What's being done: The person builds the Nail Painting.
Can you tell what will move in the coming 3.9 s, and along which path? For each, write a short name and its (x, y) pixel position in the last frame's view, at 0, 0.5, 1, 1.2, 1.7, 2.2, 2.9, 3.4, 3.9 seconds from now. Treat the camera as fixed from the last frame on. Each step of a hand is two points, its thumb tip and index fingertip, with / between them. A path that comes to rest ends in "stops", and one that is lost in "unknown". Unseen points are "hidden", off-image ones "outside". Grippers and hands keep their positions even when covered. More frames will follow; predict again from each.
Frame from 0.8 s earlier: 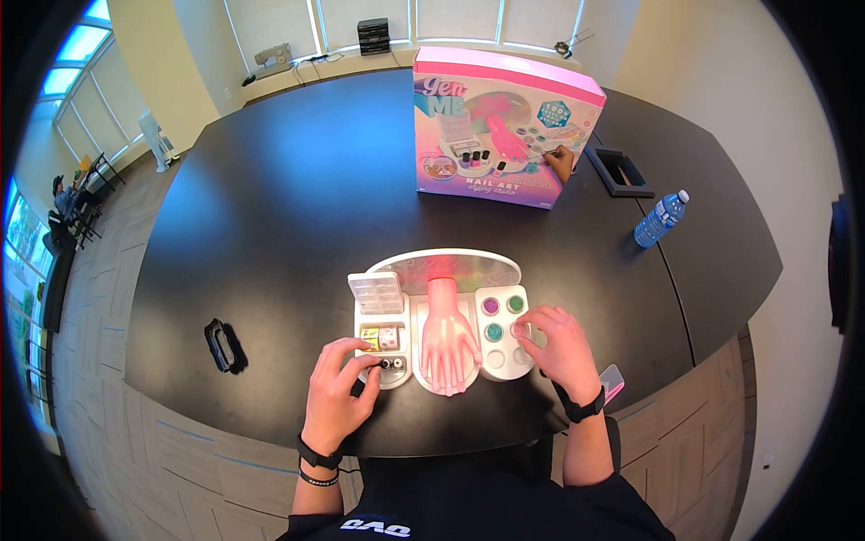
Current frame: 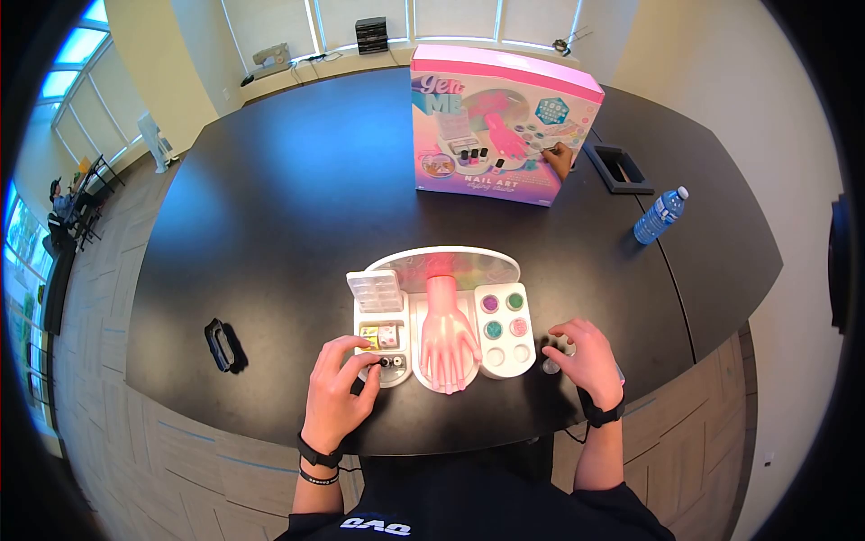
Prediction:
silver glitter pot: (550, 365) (551, 365) (554, 359) (549, 353) (510, 353) (499, 357) stops
right hand: (547, 349)/(554, 332) (549, 372)/(556, 354) (552, 367)/(559, 350) (548, 360)/(554, 342) (508, 358)/(510, 339) (498, 364)/(500, 346) (511, 362)/(515, 343) (559, 361)/(565, 342) (570, 368)/(577, 347)

